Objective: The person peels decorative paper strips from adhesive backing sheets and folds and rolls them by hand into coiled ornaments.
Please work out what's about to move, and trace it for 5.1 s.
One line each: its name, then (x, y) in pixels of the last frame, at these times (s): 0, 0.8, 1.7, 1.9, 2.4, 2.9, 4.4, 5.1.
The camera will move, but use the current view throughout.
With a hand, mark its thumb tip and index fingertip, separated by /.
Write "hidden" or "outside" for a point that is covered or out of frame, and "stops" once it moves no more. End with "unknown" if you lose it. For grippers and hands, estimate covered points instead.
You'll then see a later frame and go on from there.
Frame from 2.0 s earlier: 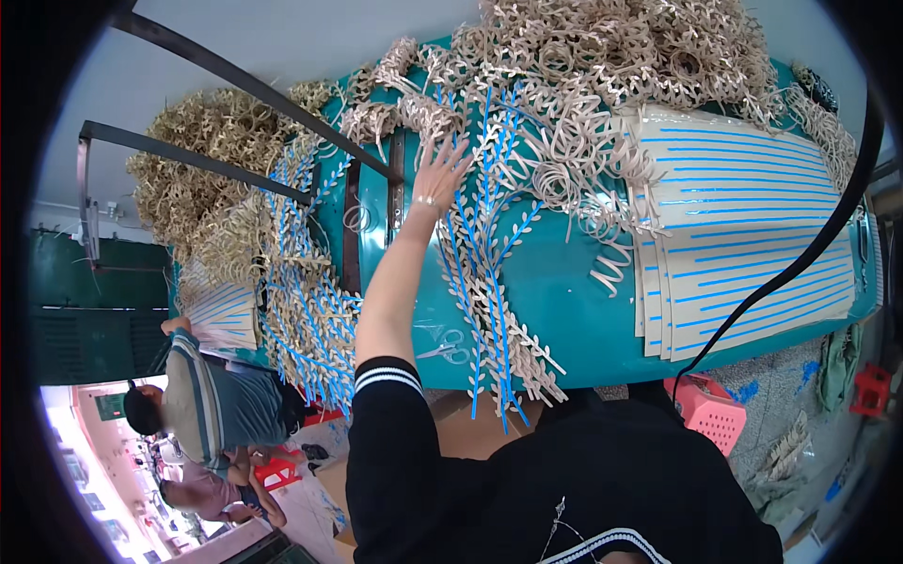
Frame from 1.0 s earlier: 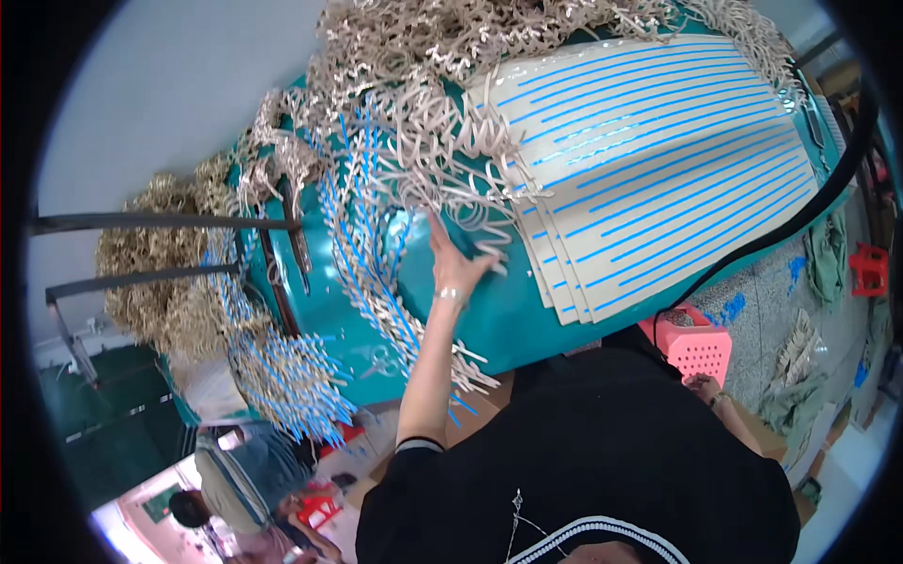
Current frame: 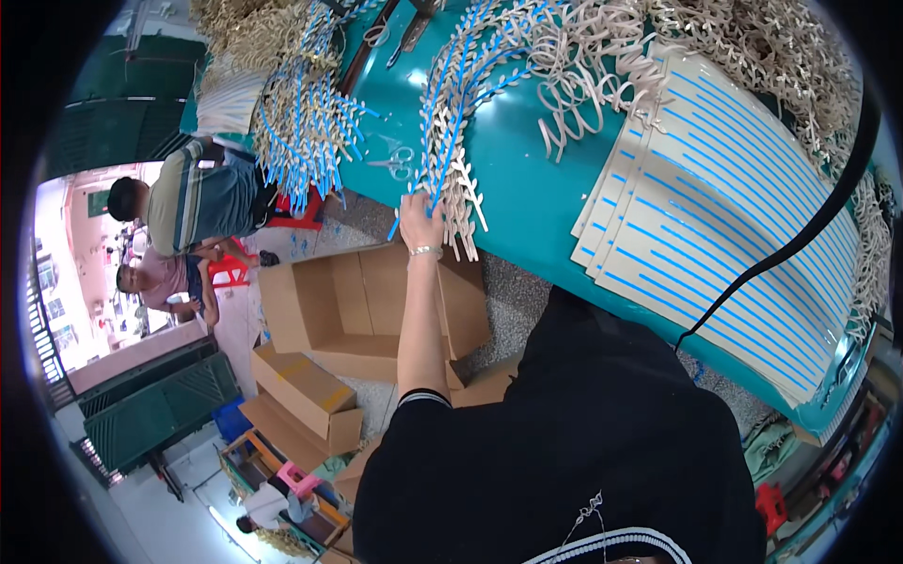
beige leaf-patterned strip: (459, 85) outside outside (780, 34) (711, 291) (679, 289) (778, 311) (773, 309)
blue adhesive backing strip: (459, 85) outside outside (780, 40) (711, 291) (679, 289) (779, 310) (774, 308)
right hand: (716, 399)/(715, 394) (730, 391)/(730, 382) (749, 399)/(746, 400) (745, 404)/(743, 405) (803, 356)/(801, 339) (817, 356)/(817, 352) (698, 265)/(699, 256) (694, 252)/(693, 245)

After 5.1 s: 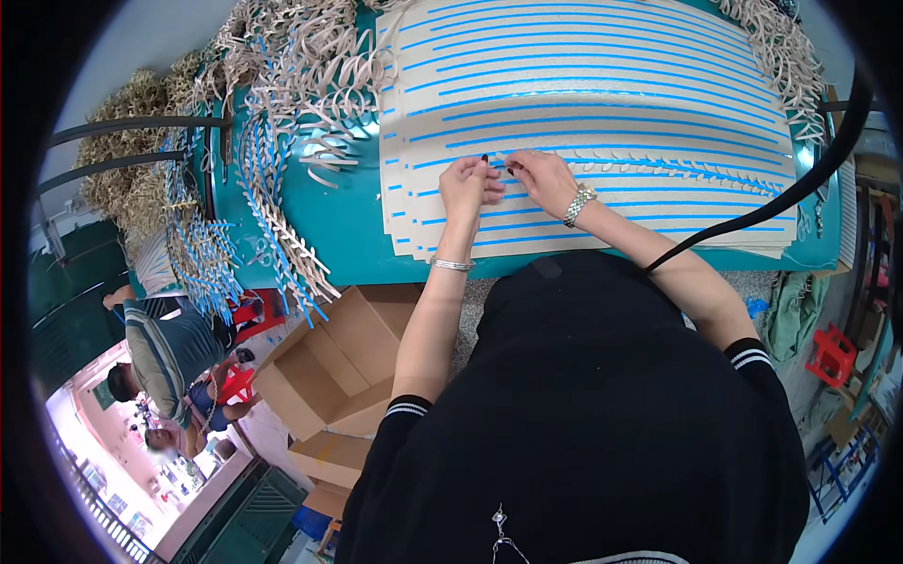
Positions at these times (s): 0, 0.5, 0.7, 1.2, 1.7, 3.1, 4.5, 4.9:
beige leaf-patterned strip: (660, 168) (673, 165) (682, 170) (686, 170) (691, 169) (688, 166) (689, 162) (692, 160)
blue adhesive backing strip: (660, 166) (673, 164) (682, 169) (686, 169) (692, 168) (688, 166) (689, 162) (692, 160)
left hand: (485, 163)/(486, 163) (504, 166)/(506, 166) (512, 166)/(515, 166) (527, 160)/(529, 161) (527, 154)/(530, 156) (535, 154)/(537, 155) (540, 154)/(542, 155) (545, 156)/(547, 156)
right hand: (517, 171)/(511, 165) (523, 174)/(526, 171) (540, 177)/(536, 174) (554, 174)/(551, 172) (560, 164)/(555, 158) (562, 164)/(554, 157) (559, 162)/(563, 167) (561, 165)/(564, 166)

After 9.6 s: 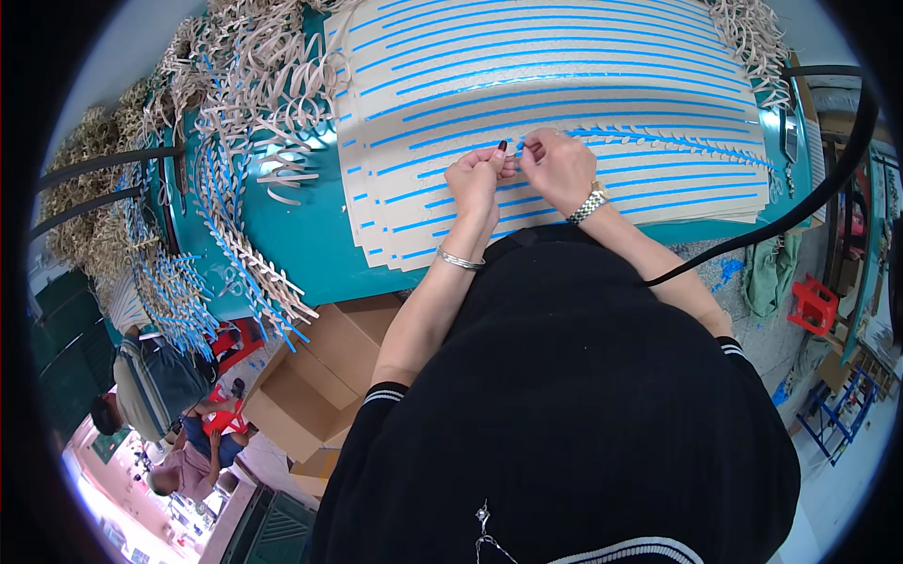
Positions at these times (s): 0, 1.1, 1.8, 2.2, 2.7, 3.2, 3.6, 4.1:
beige leaf-patterned strip: (653, 137) (565, 163) (567, 162) (566, 158) (564, 155) (570, 163) (549, 171) (570, 152)
blue adhesive backing strip: (653, 137) (649, 174) (716, 180) (710, 174) (731, 179) (773, 193) (807, 220) (724, 245)
left hand: (499, 151)/(502, 151) (369, 164)/(370, 163) (370, 161)/(370, 163) (368, 161)/(369, 163) (363, 167)/(367, 171) (356, 177)/(358, 181) (345, 192)/(350, 193) (369, 183)/(373, 182)
right hand: (529, 148)/(532, 145) (795, 226)/(790, 225) (686, 179)/(686, 162) (682, 176)/(677, 167) (761, 180)/(758, 179) (809, 201)/(806, 202) (826, 231)/(821, 234) (707, 248)/(701, 251)

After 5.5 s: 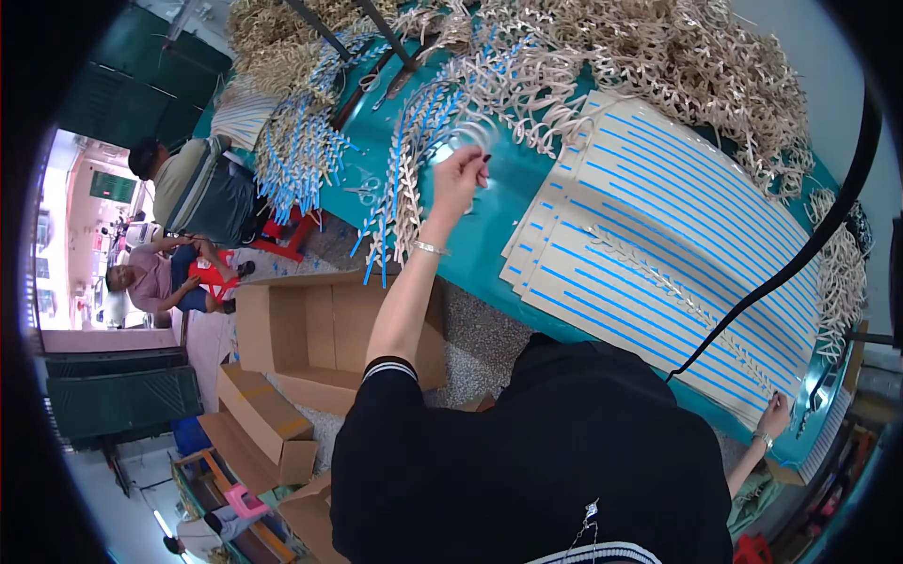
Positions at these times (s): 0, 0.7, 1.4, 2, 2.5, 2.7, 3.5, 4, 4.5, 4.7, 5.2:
beige leaf-patterned strip: (689, 303) (710, 325) (710, 325) (695, 312) (695, 313) (693, 314) (699, 328) (679, 331) (686, 331) stops
coiled narrow beige strip: (470, 141) (632, 320) (597, 336) (571, 298) (574, 293) (573, 295) (575, 289) (589, 285) (595, 286) (597, 286) (600, 278)
loose beige spiral strip: (470, 190) (438, 200) stops
left hand: (473, 156)/(479, 153) (639, 265)/(642, 271) (580, 295)/(583, 303) (543, 272)/(547, 278) (547, 262)/(550, 269) (546, 264)/(549, 271) (551, 258)/(556, 262) (575, 255)/(583, 259) (585, 249)/(597, 249) stops
right hand: (777, 395)/(777, 394) (668, 293)/(667, 281) (613, 310)/(612, 315) (613, 264)/(616, 239) (622, 267)/(622, 246) (620, 268)/(618, 249) (635, 269)/(630, 259) (600, 296)/(593, 275) (615, 282)/(613, 266) (619, 281)/(616, 268) (625, 279)/(614, 269)

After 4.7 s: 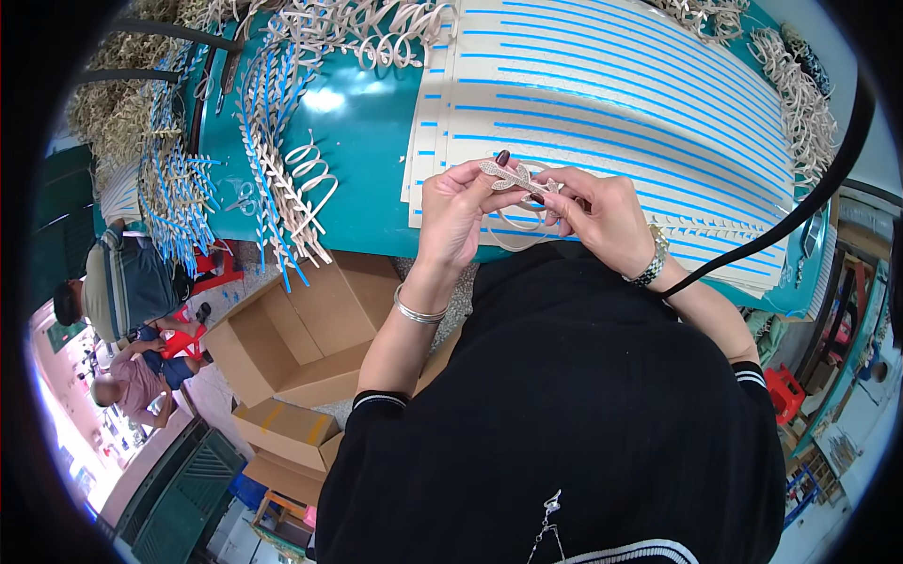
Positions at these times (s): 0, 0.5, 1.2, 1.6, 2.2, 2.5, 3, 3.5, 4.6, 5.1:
beige leaf-patterned strip: (657, 226) (659, 224) (660, 224) (662, 217) (664, 216) (669, 216) (676, 217) (683, 220) (668, 194) (680, 207)
coiled narrow beige strip: (522, 210) (524, 197) (525, 190) (531, 190) (540, 195) (549, 187) (551, 196) (552, 211) (558, 186) (548, 177)
left hand: (493, 167)/(509, 160) (491, 161)/(504, 155) (502, 165)/(512, 156) (508, 169)/(515, 154) (514, 157)/(524, 150) (523, 156)/(532, 149) (531, 156)/(515, 124) (534, 162)/(545, 141) (521, 195)/(532, 188) (535, 209)/(537, 198)
right hand: (548, 197)/(540, 179) (556, 191)/(538, 181) (563, 184)/(548, 166) (577, 201)/(560, 167) (574, 201)/(572, 147) (583, 198)/(588, 141) (595, 190)/(597, 146) (596, 196)/(586, 194) (588, 213)/(577, 201) (581, 222)/(594, 143)

